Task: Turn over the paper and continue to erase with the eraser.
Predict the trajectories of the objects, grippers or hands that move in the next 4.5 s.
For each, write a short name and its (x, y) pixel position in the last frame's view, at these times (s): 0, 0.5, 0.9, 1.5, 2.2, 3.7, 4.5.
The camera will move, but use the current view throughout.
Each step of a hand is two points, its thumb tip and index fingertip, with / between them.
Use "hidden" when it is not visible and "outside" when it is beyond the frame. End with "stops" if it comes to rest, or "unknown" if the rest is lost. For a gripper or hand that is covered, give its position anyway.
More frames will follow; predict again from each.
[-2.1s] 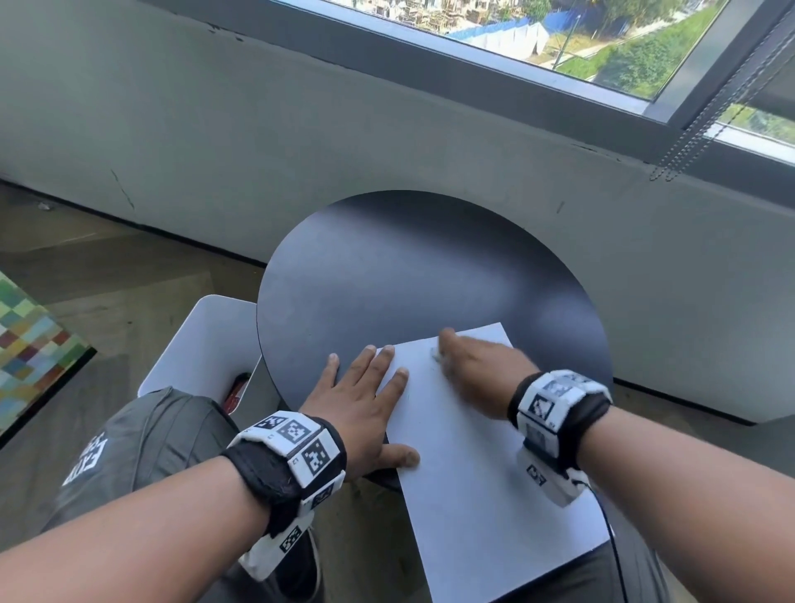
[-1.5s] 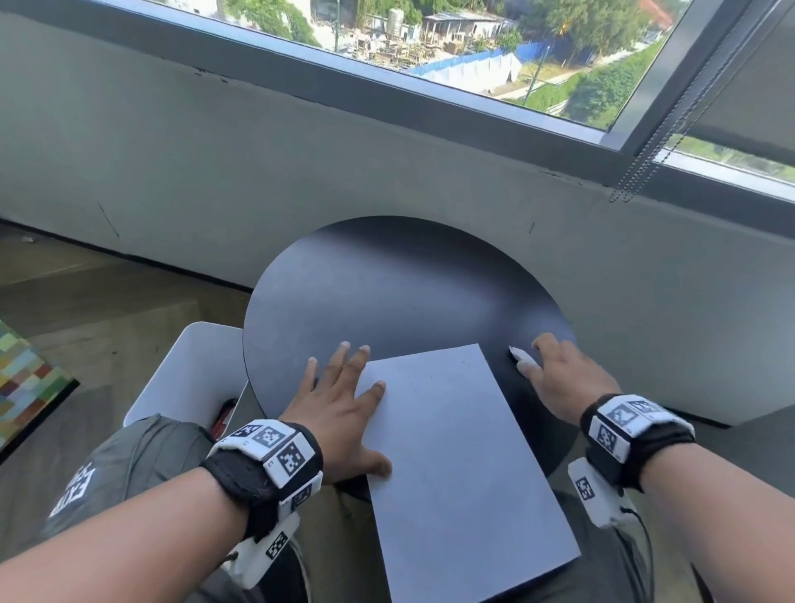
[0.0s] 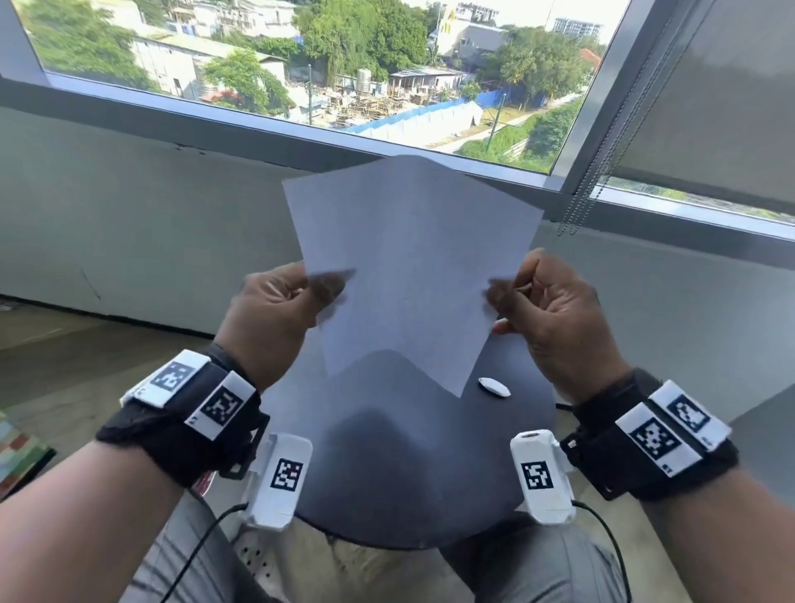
white sheet of paper: (407, 271) (420, 329) (379, 450) stops
small white eraser: (494, 387) (494, 387) (492, 385) (460, 388) (405, 395) (365, 479) (378, 478)
left hand: (338, 278)/(350, 270) (326, 340)/(332, 337) (310, 423)/(308, 379) (375, 470)/(375, 393) (376, 480)/(390, 383) (361, 492)/(360, 390) (371, 482)/(367, 384)
right hand: (488, 285)/(513, 298) (483, 331)/(482, 323) (490, 394)/(496, 376) (465, 389)/(462, 386) (409, 396)/(419, 392) (374, 473)/(388, 469) (384, 472)/(400, 466)

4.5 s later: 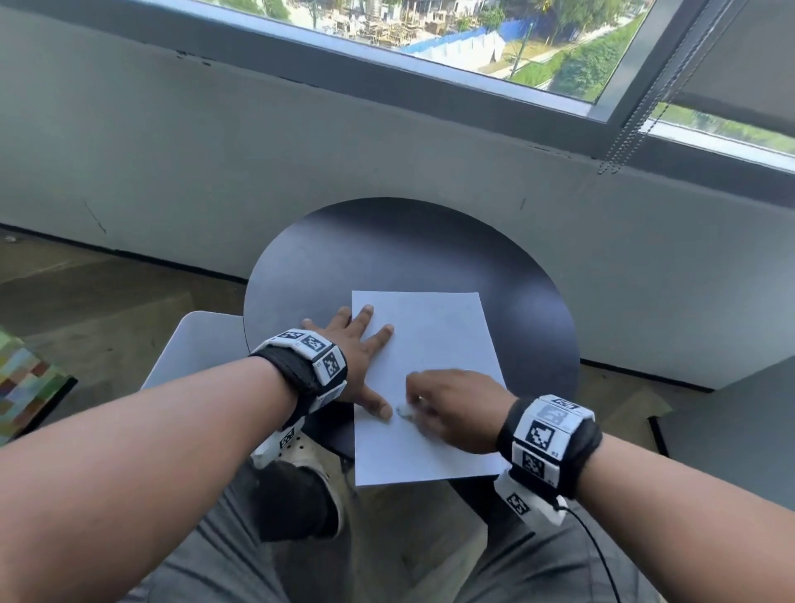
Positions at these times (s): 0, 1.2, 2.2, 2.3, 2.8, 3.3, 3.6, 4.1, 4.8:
small white eraser: (405, 412) (445, 375) (422, 360) (442, 327) (423, 374) (442, 359) (418, 388) (409, 389) (443, 393)
left hand: (395, 417)/(388, 323) (396, 415)/(395, 335) (400, 409)/(422, 321) (401, 409)/(421, 321) (404, 411)/(420, 321) (369, 455)/(378, 352) (378, 459)/(379, 353) (376, 462)/(386, 354) (389, 466)/(408, 367)
right hand: (409, 408)/(424, 403) (444, 371)/(461, 375) (421, 357)/(434, 351) (442, 330)/(459, 328) (426, 370)/(444, 366) (447, 355)/(462, 357) (414, 384)/(433, 385) (411, 382)/(425, 381) (442, 394)/(459, 395)

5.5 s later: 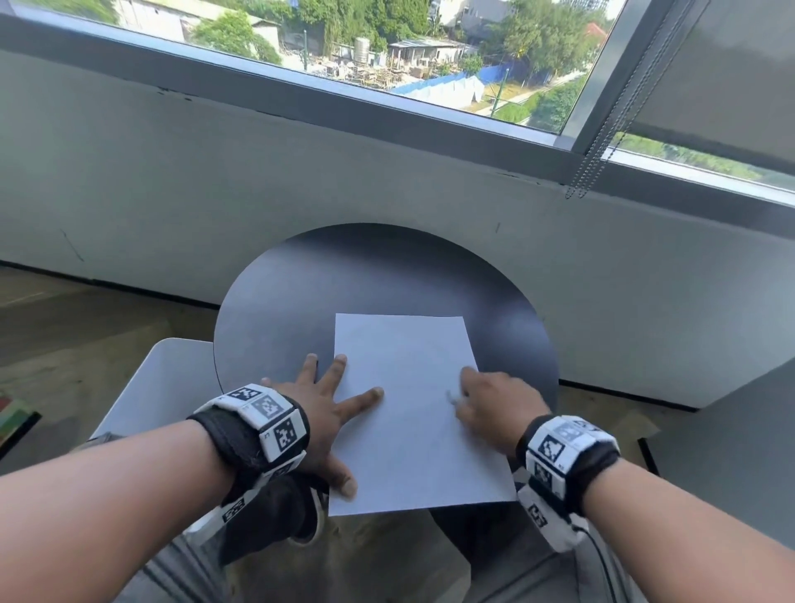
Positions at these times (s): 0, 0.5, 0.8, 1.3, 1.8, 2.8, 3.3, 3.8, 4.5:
white sheet of paper: (411, 408) (411, 408) (411, 408) (412, 421) (429, 425) (422, 406) stops
small white eraser: (453, 397) (451, 405) (448, 351) (430, 358) (423, 406) (382, 361) (374, 381) (361, 411) (393, 380)
left hand: (358, 497)/(382, 387) (358, 497)/(383, 386) (358, 496)/(380, 386) (381, 481)/(383, 406) (340, 423)/(362, 341) (359, 443)/(373, 344) (357, 445)/(372, 343) (356, 461)/(374, 355) (349, 464)/(373, 354)
right hand: (453, 397)/(473, 400) (449, 404)/(463, 409) (448, 356)/(444, 361) (433, 354)/(437, 364) (428, 406)/(424, 407) (380, 362)/(386, 359) (374, 379)/(386, 376) (369, 405)/(367, 398) (390, 380)/(406, 380)

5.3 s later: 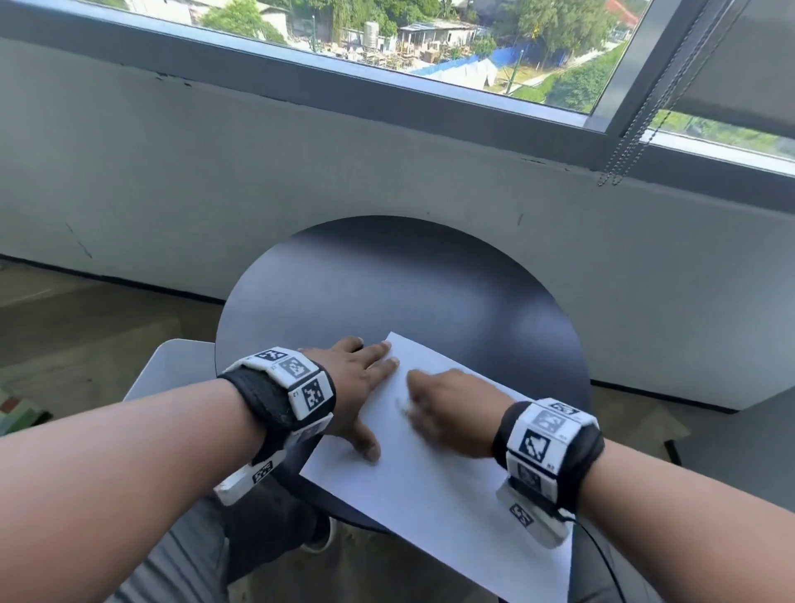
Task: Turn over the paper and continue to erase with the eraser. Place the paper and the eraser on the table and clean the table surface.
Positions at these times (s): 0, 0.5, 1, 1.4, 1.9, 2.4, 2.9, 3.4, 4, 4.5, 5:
white sheet of paper: (453, 463) (453, 463) (453, 463) (453, 463) (430, 445) (423, 438) (423, 438) (423, 438) (423, 438) (432, 479) (419, 487)
small white eraser: (405, 407) (400, 391) (444, 385) (442, 412) (442, 399) (413, 415) (427, 500) (438, 426) (498, 360) (504, 365) (504, 365)
left hand: (379, 458)/(392, 357) (369, 458)/(393, 352) (376, 472)/(410, 363) (370, 468)/(412, 364) (379, 452)/(401, 362) (370, 476)/(404, 361) (373, 479)/(421, 368) (373, 479)/(421, 366) (369, 401)/(352, 338) (338, 384)/(329, 367) (370, 428)/(358, 398)
right hand: (406, 403)/(427, 399) (405, 384)/(423, 380) (441, 388)/(462, 384) (444, 413)/(466, 411) (440, 395)/(462, 400) (415, 409)/(425, 402) (438, 490)/(447, 480) (435, 426)/(461, 426) (504, 357)/(513, 345) (474, 407)/(478, 386) (467, 416)/(473, 396)

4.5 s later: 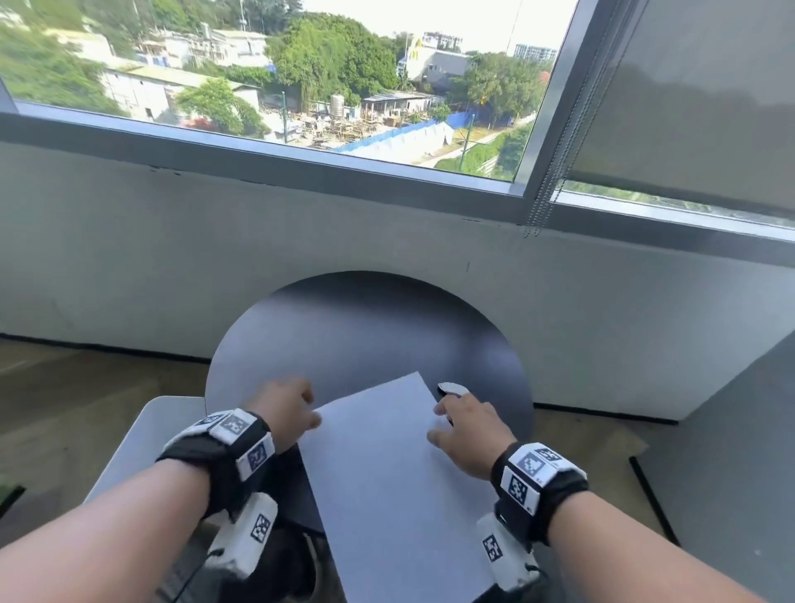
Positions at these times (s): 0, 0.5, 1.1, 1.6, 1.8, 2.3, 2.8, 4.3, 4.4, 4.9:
white sheet of paper: (400, 495) (390, 504) (392, 292) (400, 327) (426, 303) (385, 312) (373, 308) stops
small white eraser: (452, 389) (452, 389) (452, 389) (452, 389) (452, 389) (450, 384) (392, 318) stops
left hand: (315, 419)/(307, 405) (344, 455)/(333, 431) (317, 265)/(322, 253) (304, 330)/(296, 295) (323, 349)/(344, 291) (338, 332)/(345, 330) (337, 360)/(342, 330) (383, 424)/(383, 387) (387, 450)/(399, 430) (406, 417)/(387, 424)
right hand: (433, 428)/(436, 411) (429, 438)/(433, 421) (464, 306)/(453, 302) (439, 359)/(438, 372) (432, 319)/(430, 322) (446, 397)/(451, 384) (391, 321)/(395, 311) (438, 378)/(435, 358) (459, 381)/(479, 363) (435, 397)/(452, 372)

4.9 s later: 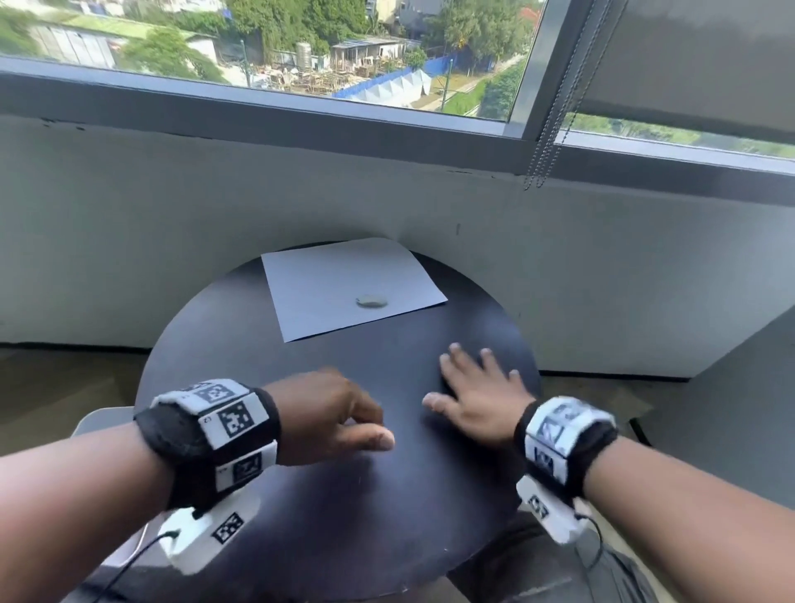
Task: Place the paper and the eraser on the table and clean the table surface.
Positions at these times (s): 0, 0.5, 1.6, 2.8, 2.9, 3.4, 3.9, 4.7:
left hand: (393, 440)/(370, 439) (398, 463)/(390, 457) (323, 462)/(331, 410) (344, 467)/(316, 443) (350, 465)/(315, 468) (320, 472)/(310, 438) (288, 429)/(288, 398) (289, 470)/(263, 391)
right hand: (428, 395)/(447, 359) (452, 422)/(477, 381) (327, 558)/(348, 460) (417, 525)/(427, 441) (390, 568)/(378, 479) (355, 490)/(357, 414) (380, 487)/(363, 426) (297, 462)/(303, 444)

